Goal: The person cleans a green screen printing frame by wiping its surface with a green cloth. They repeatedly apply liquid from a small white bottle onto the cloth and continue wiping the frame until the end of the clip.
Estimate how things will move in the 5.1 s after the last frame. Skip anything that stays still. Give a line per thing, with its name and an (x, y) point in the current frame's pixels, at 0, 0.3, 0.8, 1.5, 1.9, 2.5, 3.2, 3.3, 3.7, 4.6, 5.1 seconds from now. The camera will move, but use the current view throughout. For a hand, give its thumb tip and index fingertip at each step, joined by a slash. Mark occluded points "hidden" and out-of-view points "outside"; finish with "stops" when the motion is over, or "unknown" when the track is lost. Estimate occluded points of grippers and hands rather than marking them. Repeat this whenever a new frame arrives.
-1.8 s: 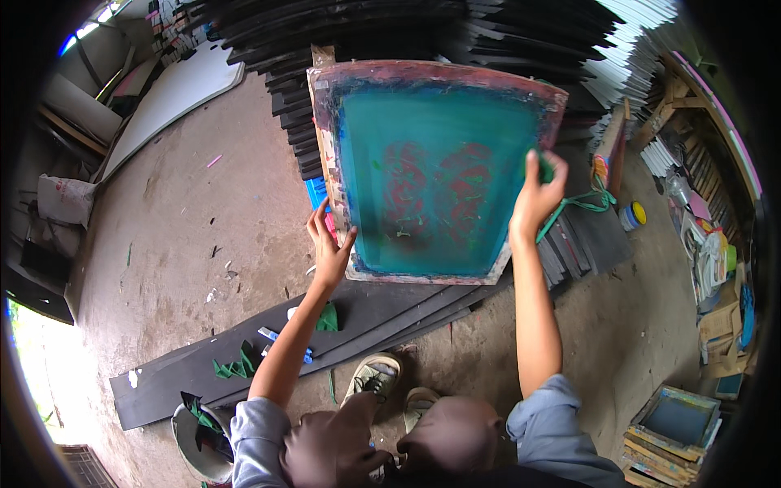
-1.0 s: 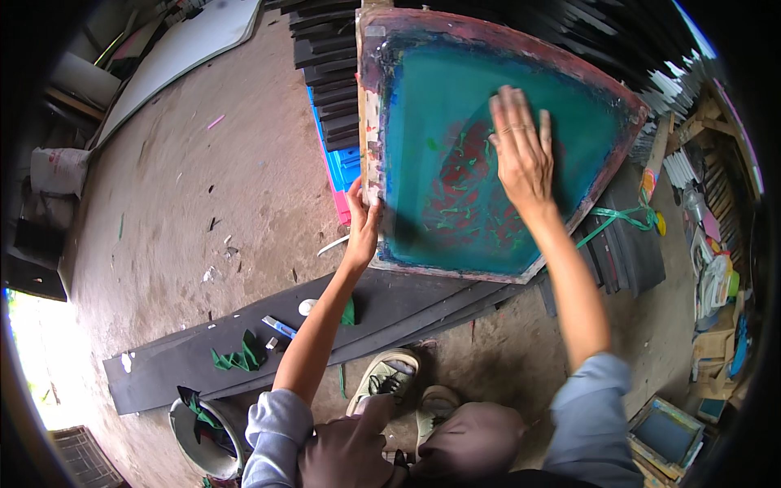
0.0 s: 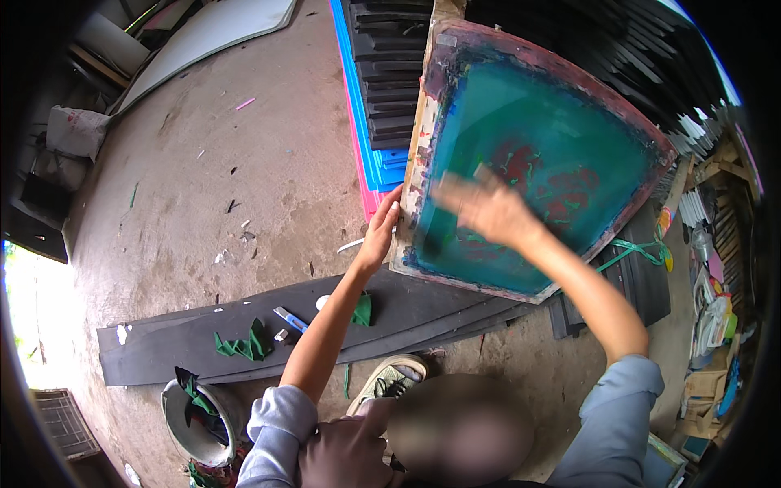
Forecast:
green cloth: hidden (440, 188) hidden hidden (526, 187) (532, 118) hidden hidden hidden hidden (537, 213)
left hand: (398, 203)/(403, 186) (401, 201)/(408, 189) (441, 167)/(412, 122) (431, 163)/(397, 119) (419, 192)/(391, 152) (401, 225)/(398, 193) (383, 256)/(395, 249) (382, 256)/(396, 250) (387, 261)/(391, 252) (396, 239)/(396, 225) (396, 238)/(395, 223)
right hand: (462, 214)/(442, 179) (442, 205)/(448, 160) (478, 214)/(496, 170) (597, 170)/(639, 168) (528, 196)/(540, 158) (502, 145)/(524, 106) (429, 256)/(416, 230) (444, 283)/(421, 264) (424, 268)/(412, 246) (480, 281)/(467, 270) (536, 220)/(539, 207)

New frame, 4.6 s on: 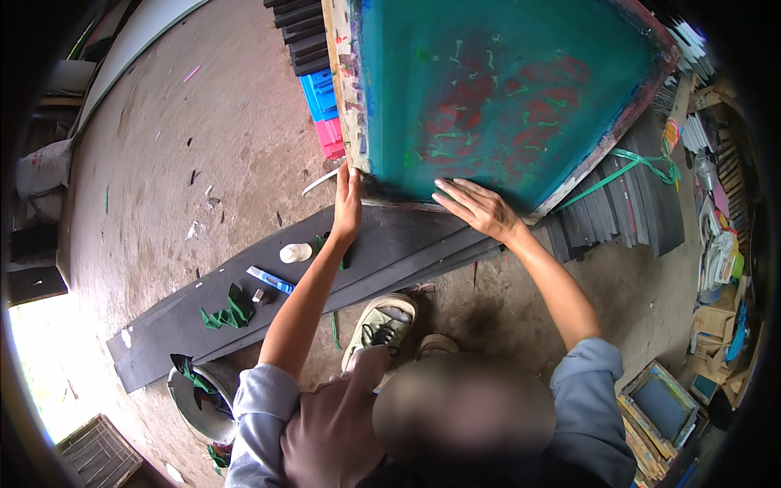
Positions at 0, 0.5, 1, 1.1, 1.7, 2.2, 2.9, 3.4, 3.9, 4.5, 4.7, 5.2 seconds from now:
green cloth: hidden (509, 115) hidden hidden hidden hidden hidden (470, 205) (502, 199) (533, 206) (628, 98) (634, 65)
left hand: (352, 170)/(353, 155) (351, 170)/(350, 154) (353, 171)/(352, 155) (352, 172)/(348, 157) (355, 169)/(345, 153) (368, 161)/(336, 139) (373, 160)/(344, 139) (374, 159)/(342, 140) (367, 161)/(331, 144) (358, 163)/(326, 148) stops
right hand: (456, 203)/(436, 193) (509, 125)/(508, 108) (443, 186)/(435, 181) (461, 146)/(452, 142) (459, 90)/(454, 88) (495, 135)/(491, 132) (489, 194)/(485, 193) (479, 199)/(474, 197) (508, 197)/(505, 195) (531, 199)/(533, 193) (621, 114)/(628, 100) (578, 82)/(625, 70)

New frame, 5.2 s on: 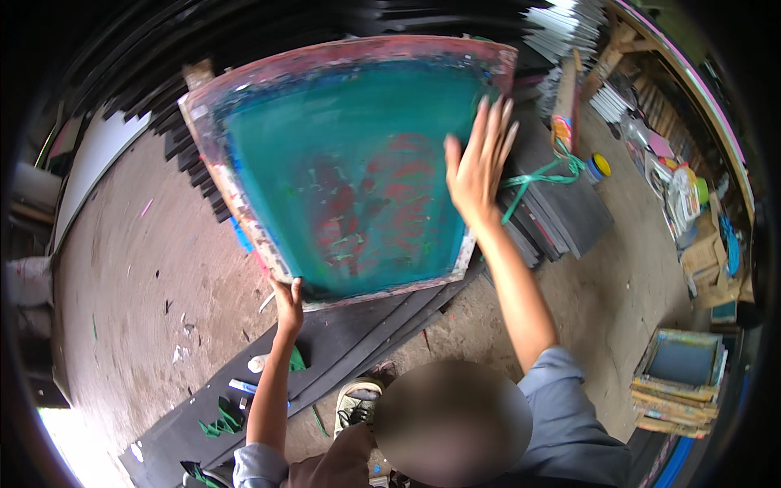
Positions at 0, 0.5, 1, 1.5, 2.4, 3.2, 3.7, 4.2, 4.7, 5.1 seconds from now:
green cloth: (488, 95) (339, 170) (333, 186) (325, 209) (279, 330) (299, 335) (288, 342) (292, 339) (324, 256) (373, 111)
small white bottle: (257, 364) (257, 364) (257, 364) (257, 364) (257, 364) (273, 355) (264, 354) (259, 358) (247, 362) (247, 362)
left hand: (296, 278)/(270, 266) (304, 277)/(277, 260) (304, 278)/(278, 257) (271, 273)/(266, 249) (257, 349)/(245, 307) (286, 361)/(271, 346) (276, 362)/(261, 352) (275, 359)/(263, 344) (261, 351)/(240, 328) (286, 253)/(259, 235)
right hand: (443, 142)/(480, 106) (367, 180)/(345, 156) (331, 175)/(312, 151) (335, 210)/(334, 198) (287, 327)/(290, 309) (296, 333)/(295, 331) (278, 335)/(276, 334) (285, 330)/(284, 330) (323, 256)/(322, 247) (381, 119)/(363, 94)

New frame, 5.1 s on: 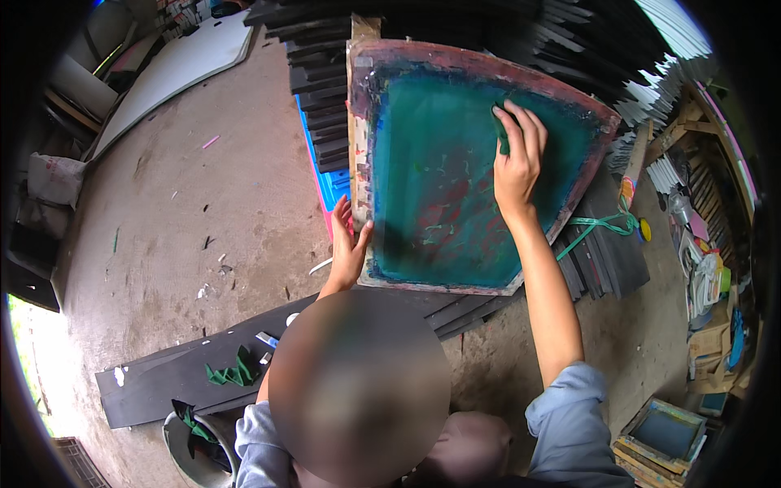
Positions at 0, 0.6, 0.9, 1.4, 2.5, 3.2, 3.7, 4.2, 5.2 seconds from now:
green cloth: (502, 126) (465, 127) (470, 118) hidden (411, 180) (443, 190) (489, 144) (500, 141) (492, 160)
right hand: (504, 135)/(501, 110) (459, 143)/(468, 104) (468, 133)/(466, 113) (450, 153)/(440, 145) (430, 180)/(417, 172) (461, 188)/(450, 183) (485, 167)/(473, 156) (504, 168)/(488, 156) (495, 171)/(493, 162)

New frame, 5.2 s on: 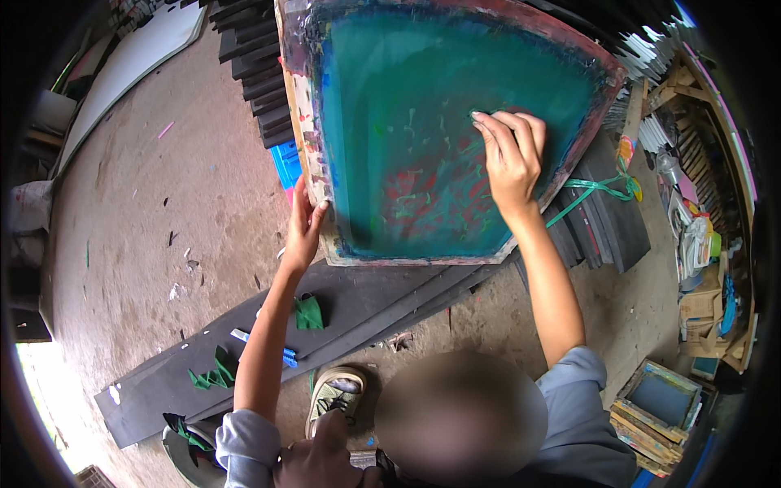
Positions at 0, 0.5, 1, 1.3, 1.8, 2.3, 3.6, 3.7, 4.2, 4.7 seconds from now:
green cloth: (475, 115) (470, 113) (462, 120) (458, 108) (450, 88) (431, 178) hidden hidden (397, 204) (378, 274)
left hand: (324, 203)/(304, 174) (324, 203)/(302, 171) (326, 203)/(305, 172) (326, 203)/(304, 172) (327, 203)/(303, 171) (328, 201)/(307, 169) (347, 215)/(312, 167) (344, 219)/(309, 170) (317, 231)/(307, 190) (304, 295)/(309, 276)
right hand: (479, 129)/(477, 117) (478, 122)/(477, 116) (474, 126)/(470, 119) (491, 102)/(491, 98) (448, 100)/(450, 101) (434, 173)/(436, 174) (396, 192)/(395, 195) (410, 168)/(408, 171) (395, 213)/(396, 208) (376, 275)/(373, 259)

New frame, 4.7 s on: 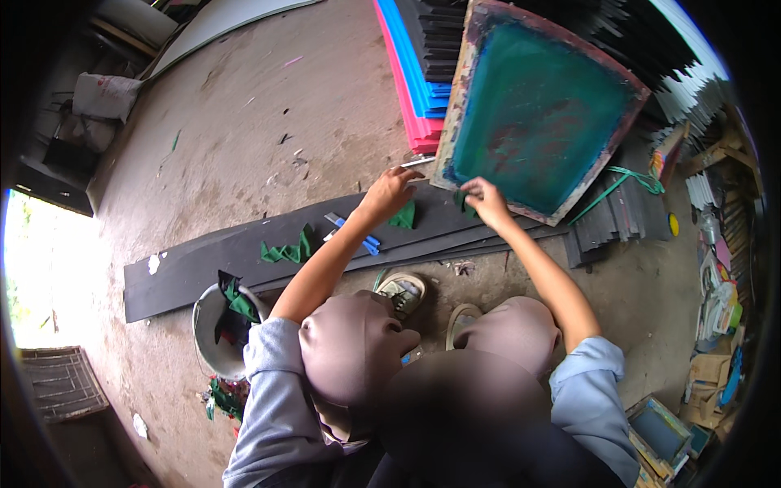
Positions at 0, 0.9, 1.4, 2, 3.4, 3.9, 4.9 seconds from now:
green cloth: (465, 200) (454, 218) (448, 229) stops
green cloth: (404, 216) (438, 203) (519, 212) (570, 74) (518, 128) (521, 100) (505, 48)
left hand: (414, 187)/(423, 174) (430, 201)/(425, 197) (456, 182)/(455, 185) (442, 140)/(430, 128) (439, 130)/(439, 125) (431, 133)/(423, 124) (445, 149)/(433, 122)
right hand: (466, 196)/(467, 184) (447, 202)/(447, 195) (519, 200)/(521, 195) (566, 78)/(579, 72) (523, 151)/(530, 122) (515, 133)/(526, 102) (492, 100)/(497, 66)

